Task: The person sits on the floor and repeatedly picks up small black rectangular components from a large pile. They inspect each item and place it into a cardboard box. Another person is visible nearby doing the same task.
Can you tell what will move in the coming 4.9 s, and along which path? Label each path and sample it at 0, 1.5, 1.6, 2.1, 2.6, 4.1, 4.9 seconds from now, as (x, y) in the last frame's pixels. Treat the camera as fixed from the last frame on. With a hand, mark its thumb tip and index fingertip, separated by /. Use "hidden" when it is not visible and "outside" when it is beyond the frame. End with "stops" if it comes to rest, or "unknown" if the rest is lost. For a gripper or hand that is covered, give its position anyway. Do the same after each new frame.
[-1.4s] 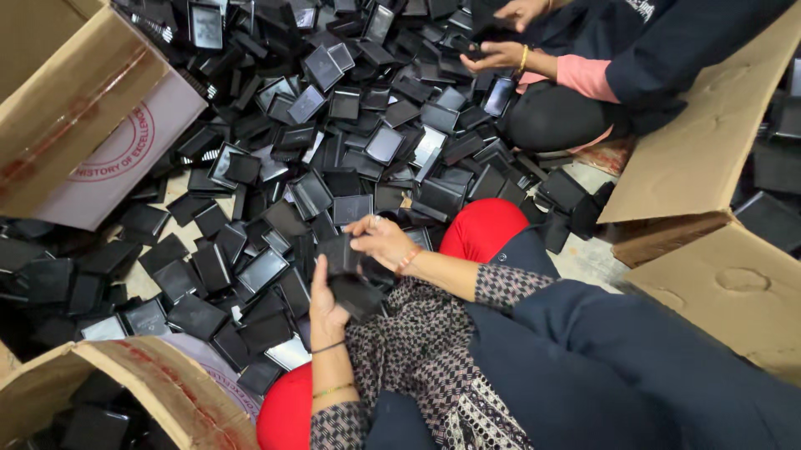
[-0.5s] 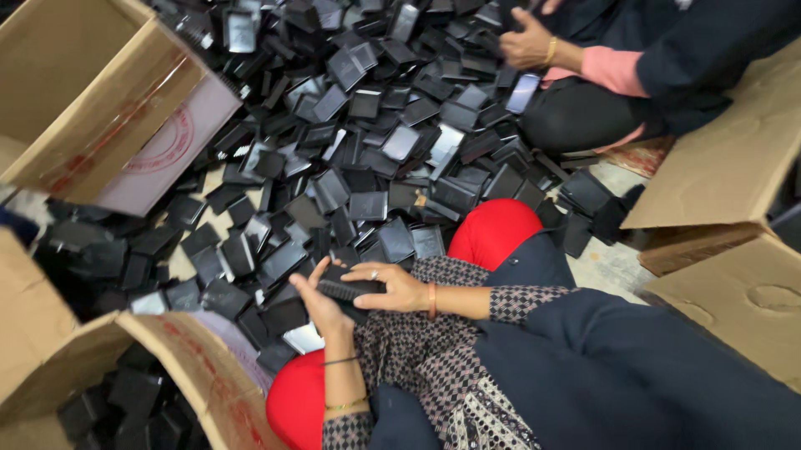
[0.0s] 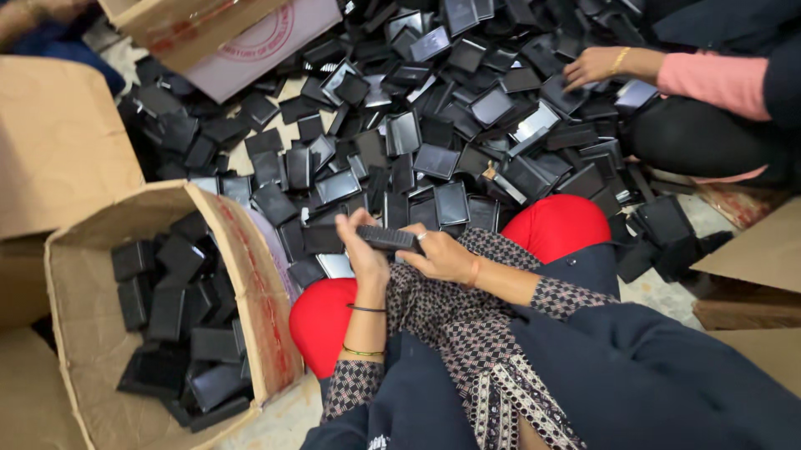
black plastic case: hidden hidden hidden (429, 156) (413, 188) (391, 215) (402, 215)
left hand: (339, 225)/(364, 223) (357, 195)/(346, 192) (367, 199)/(351, 195) (381, 184)/(386, 190) (398, 186)/(402, 186) (351, 193)/(377, 193) (348, 192)/(382, 185)
right hand: (399, 258)/(400, 233) (392, 100)/(374, 55) (394, 106)/(377, 74) (423, 165)/(427, 148) (422, 194)/(426, 184) (398, 234)/(394, 206) (399, 230)/(398, 206)

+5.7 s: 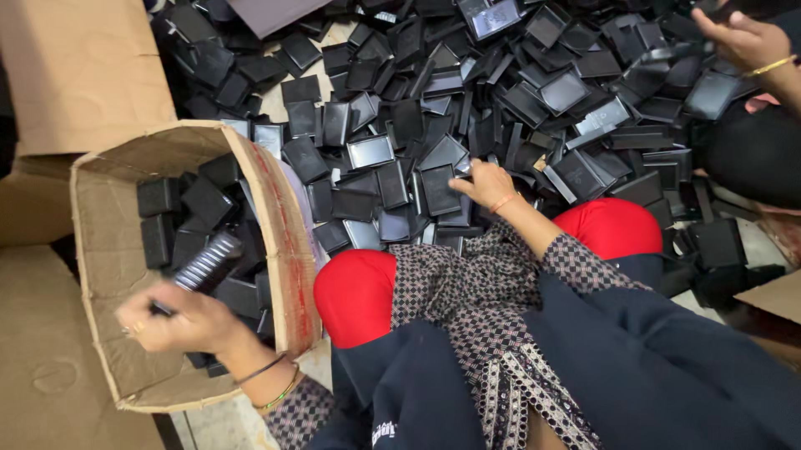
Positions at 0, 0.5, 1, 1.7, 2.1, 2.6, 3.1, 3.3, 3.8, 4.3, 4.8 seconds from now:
black plastic case: (203, 269) (228, 230) stops
black plastic case: (464, 167) (442, 162) (434, 190) (427, 205) (414, 201) (431, 205) (142, 281) (183, 340) stops
black plastic case: hidden hidden hidden hidden hidden hidden hidden hidden (451, 231) (409, 199) (419, 202)
left hand: (175, 268)/(184, 284) (397, 178)/(397, 164) (416, 180)/(423, 186) (376, 178)/(414, 171) (410, 186)/(404, 166) (412, 189)/(408, 184) (180, 261)/(107, 271) (334, 207)/(297, 192) (443, 179)/(457, 171) (387, 159)/(393, 168) (412, 162)/(416, 171)
right hand: (448, 183)/(465, 175) (442, 196)/(448, 194) (441, 178)/(440, 170) (431, 222)/(434, 194) (437, 204)/(427, 196) (441, 219)/(435, 203) (452, 211)/(451, 190) (452, 222)/(447, 199) (467, 197)/(461, 184) (520, 89)/(525, 68) (519, 196)/(528, 157)

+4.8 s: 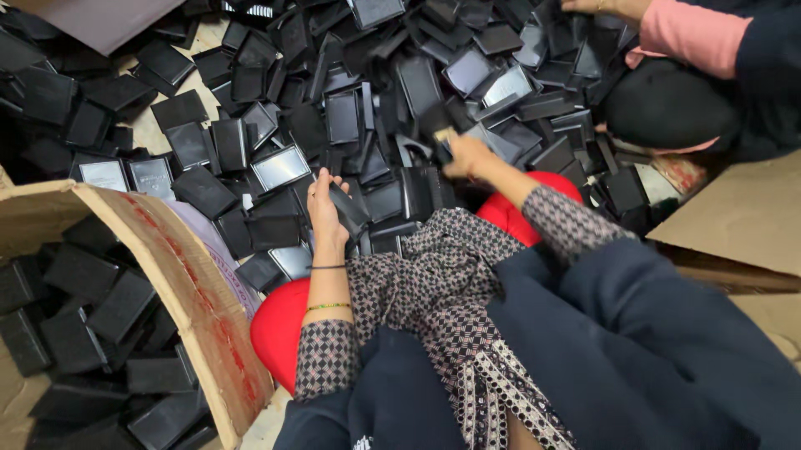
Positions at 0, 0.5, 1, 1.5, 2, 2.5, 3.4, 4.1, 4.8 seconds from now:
black plastic case: (347, 209) (418, 261) (364, 206) (359, 204) (365, 199) (343, 176) (169, 307) (116, 299) (116, 299)
left hand: (329, 169)/(336, 176) (445, 275)/(444, 258) (378, 176)/(382, 181) (338, 156)/(336, 163) (336, 154)/(363, 167) (298, 171)/(325, 163) (201, 291)/(164, 334) (354, 145)/(361, 155) (316, 186)/(328, 183)
right hand: (446, 180)/(446, 139) (431, 121)/(438, 99) (375, 116)/(372, 85) (352, 112)/(357, 98) (369, 136)/(370, 141) (358, 200)/(350, 166) (356, 238)/(331, 205) (397, 116)/(399, 109) (258, 30)/outside

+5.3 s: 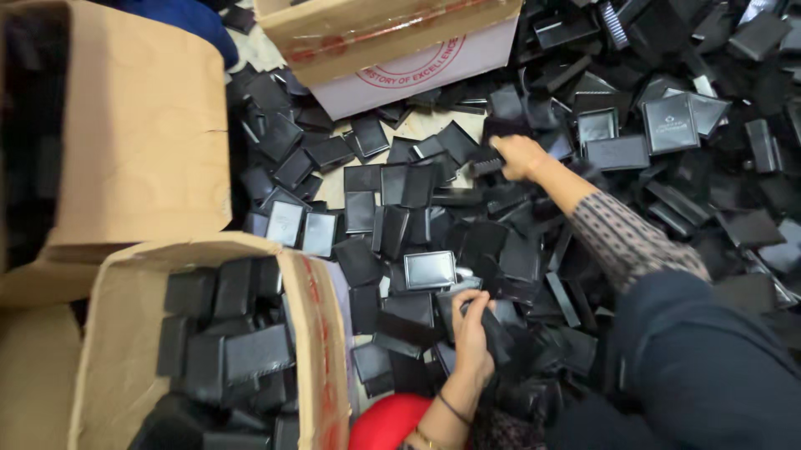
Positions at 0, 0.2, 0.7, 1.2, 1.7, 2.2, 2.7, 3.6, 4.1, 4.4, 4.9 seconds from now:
black plastic case: (504, 132) (528, 219) (566, 302) (502, 347) (490, 393) (486, 404) (249, 344) stops
black plastic case: hidden hidden hidden hidden hidden hidden hidden (510, 348) (517, 284) (511, 319) (488, 340)
left hand: (482, 297)/(477, 294) (478, 286)/(468, 281) (521, 285)/(530, 289) (461, 337)/(489, 320) (427, 353)/(473, 355) (472, 426)/(430, 434) (369, 367)/(333, 364) (454, 295)/(440, 271) (491, 294)/(504, 306) (502, 299)/(502, 308) (466, 312)/(466, 290)
right hand: (503, 168)/(491, 149) (540, 214)/(533, 191) (579, 301)/(568, 288) (515, 408)/(520, 353) outside/(507, 420) (520, 440)/(508, 400) (574, 316)/(578, 299) (500, 305)/(507, 289) (520, 281)/(533, 254) (509, 351)/(539, 309) (494, 379)/(496, 335)

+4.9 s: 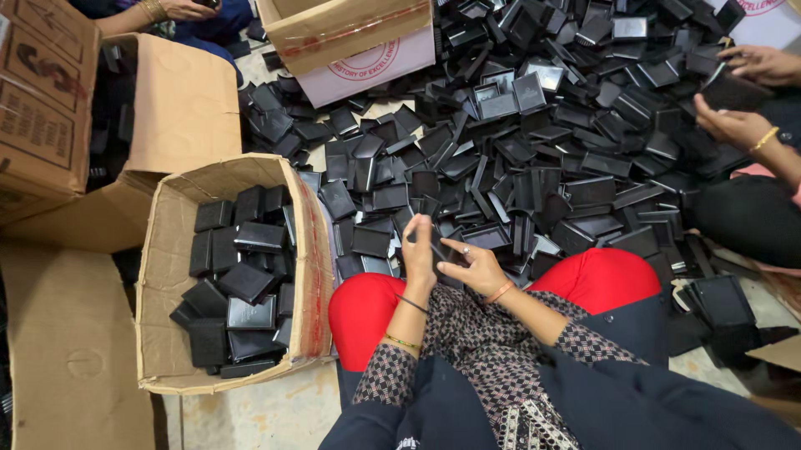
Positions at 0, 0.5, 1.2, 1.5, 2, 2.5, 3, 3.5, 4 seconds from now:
black plastic case: (438, 247) (438, 257) (261, 238) (261, 238) (261, 238) (261, 238) hidden hidden hidden
black plastic case: hidden hidden hidden (454, 249) (451, 248) (429, 267) (426, 257) (364, 284) (384, 257)
left hand: (416, 219)/(418, 212) (424, 245)/(421, 231) (381, 250)/(316, 234) (417, 236)/(412, 228) (440, 239)/(447, 242) (397, 240)/(422, 236) (424, 246)/(400, 232) (364, 271)/(334, 254) (363, 250)/(351, 243)
right hand: (442, 269)/(443, 242) (450, 264)/(444, 253) (461, 255)/(464, 246) (457, 225)/(463, 211) (460, 252)/(463, 233) (434, 282)/(432, 256) (437, 282)/(433, 248) (395, 300)/(378, 270) (411, 256)/(401, 238)

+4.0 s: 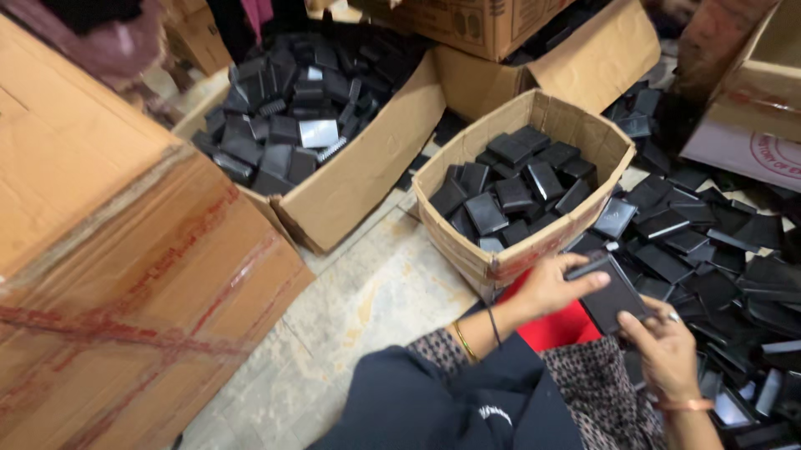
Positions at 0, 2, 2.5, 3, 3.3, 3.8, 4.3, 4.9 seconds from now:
black plastic case half: hidden hidden hidden hidden hidden (636, 319) (613, 344) (667, 340)
black ribbed plastic case half: hidden hidden hidden hidden hidden hidden outside (733, 364)
left hand: (607, 269)/(601, 255) (280, 125)/(289, 115) unknown
right hand: (627, 319)/(636, 299) (511, 275)/(516, 269) (523, 290)/(529, 288) (511, 301)/(516, 296) (567, 335)/(568, 319) outside (778, 270)/(791, 252) (739, 393)/(756, 376)

